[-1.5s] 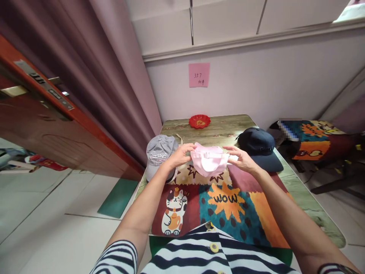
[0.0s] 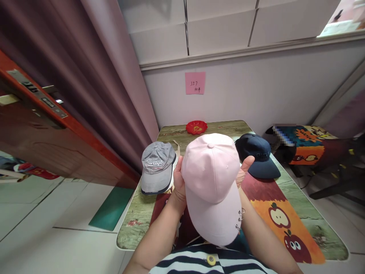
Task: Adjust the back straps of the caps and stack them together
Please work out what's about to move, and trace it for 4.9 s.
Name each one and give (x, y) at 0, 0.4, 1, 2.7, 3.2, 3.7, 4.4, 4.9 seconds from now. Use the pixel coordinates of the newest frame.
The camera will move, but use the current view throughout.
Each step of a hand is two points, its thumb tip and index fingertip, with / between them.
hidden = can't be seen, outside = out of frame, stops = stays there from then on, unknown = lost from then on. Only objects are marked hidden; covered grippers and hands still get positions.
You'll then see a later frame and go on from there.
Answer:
pink baseball cap: (212, 183) (197, 171) (237, 151) hidden (254, 150) stops
left hand: (183, 157)/(199, 154) (173, 150)/(184, 144) (200, 168)/(208, 172) (207, 183)/(209, 185) (206, 183)/(209, 186) (206, 185)/(209, 188) (187, 169)/(187, 169) (161, 152)/(157, 150)

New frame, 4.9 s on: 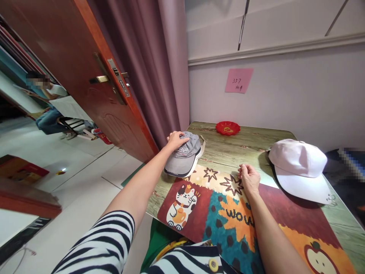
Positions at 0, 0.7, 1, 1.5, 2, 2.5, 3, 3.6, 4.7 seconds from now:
grey cap with "Always" lettering: (184, 152) (182, 151) (192, 141) (220, 154) (229, 156) (219, 161) (232, 149) (228, 167) (232, 166)
left hand: (188, 139)/(185, 136) (182, 135)/(180, 132) (193, 126)/(189, 123) (223, 139)/(219, 135) (214, 140)/(212, 149) (218, 139)/(217, 143) (224, 147)/(222, 146) (218, 158)/(215, 162) (224, 154)/(222, 153)
right hand: (242, 165)/(240, 168) (242, 164)/(240, 168) (240, 164)/(239, 167) (237, 168)/(230, 164) (243, 166)/(243, 169) (237, 169)/(233, 163) (239, 165)/(240, 157) (240, 164)/(241, 163) (246, 152)/(245, 144)

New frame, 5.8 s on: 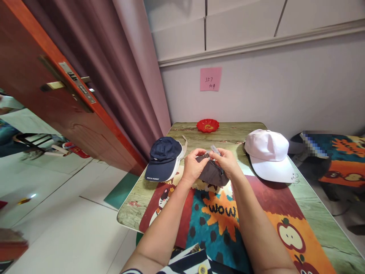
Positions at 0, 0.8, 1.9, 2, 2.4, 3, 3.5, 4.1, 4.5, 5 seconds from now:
right hand: (208, 152)/(212, 157) (209, 150)/(213, 155) (208, 152)/(212, 158) (208, 152)/(211, 158) (208, 153)/(210, 158) (208, 150)/(208, 153) (207, 155)/(203, 153) (213, 149)/(214, 151) (212, 148)/(214, 146) (210, 154)/(208, 154)

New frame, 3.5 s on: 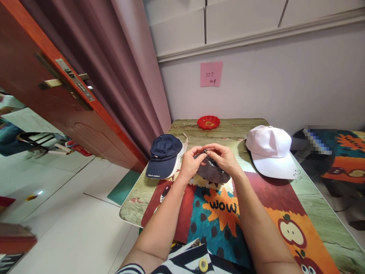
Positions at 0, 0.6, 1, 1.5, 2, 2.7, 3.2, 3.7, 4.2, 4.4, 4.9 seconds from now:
left hand: (208, 154)/(207, 150) (209, 157)/(209, 153) (210, 158)/(210, 153) (208, 157)/(208, 153) (208, 156)/(205, 154) (211, 160)/(208, 156) (210, 160)/(208, 156) (209, 160)/(208, 155) (208, 157)/(205, 153) (208, 157)/(205, 153) (207, 151)/(204, 157)
right hand: (207, 152)/(203, 150) (214, 146)/(215, 148) (212, 145)/(214, 143) (210, 151)/(208, 151) (210, 153)/(211, 153) (214, 154)/(213, 154) (213, 156)/(212, 151) (211, 154)/(212, 152) (208, 160)/(208, 150) (207, 158)/(205, 153) (209, 156)/(207, 151)

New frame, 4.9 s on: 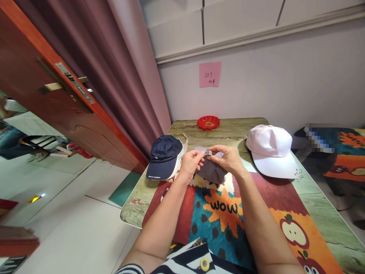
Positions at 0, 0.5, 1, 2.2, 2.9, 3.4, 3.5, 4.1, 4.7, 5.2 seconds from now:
left hand: (207, 152)/(204, 157) (204, 154)/(201, 157) (198, 150)/(195, 153) (207, 158)/(206, 153) (208, 160)/(204, 156) (206, 157)/(202, 153) (205, 157)/(202, 153) (202, 156)/(197, 150) (204, 156)/(201, 162) (205, 156)/(202, 161)
right hand: (209, 156)/(207, 152) (208, 156)/(207, 152) (206, 157)/(204, 154) (210, 154)/(212, 158) (206, 155)/(210, 161) (204, 155)/(203, 151) (204, 157)/(203, 151) (203, 157)/(204, 153) (210, 158)/(213, 164) (212, 156)/(218, 163)

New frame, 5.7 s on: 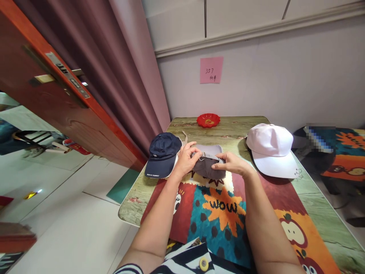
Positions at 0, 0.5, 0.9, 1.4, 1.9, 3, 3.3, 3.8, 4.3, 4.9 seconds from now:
grey cap with "Always" lettering: (209, 164) (209, 163) (208, 166) (204, 156) (204, 154) (195, 158) (192, 160) (219, 157) (276, 102) (273, 135)
left hand: (201, 153)/(201, 156) (203, 151)/(201, 157) (205, 156)/(199, 156) (197, 138)/(195, 143) (199, 139)/(198, 143) (171, 129)/(188, 125) (169, 128)/(180, 124) (193, 159)/(197, 165) (201, 174)/(200, 180) (201, 175)/(200, 180)
right hand: (212, 169)/(213, 168) (215, 165)/(218, 161) (217, 151)/(221, 154) (214, 138)/(218, 147) (214, 135)/(219, 145) (212, 140)/(206, 144) (222, 175)/(211, 173) (239, 164)/(239, 158) (293, 121)/(294, 116) (289, 150)/(290, 149)

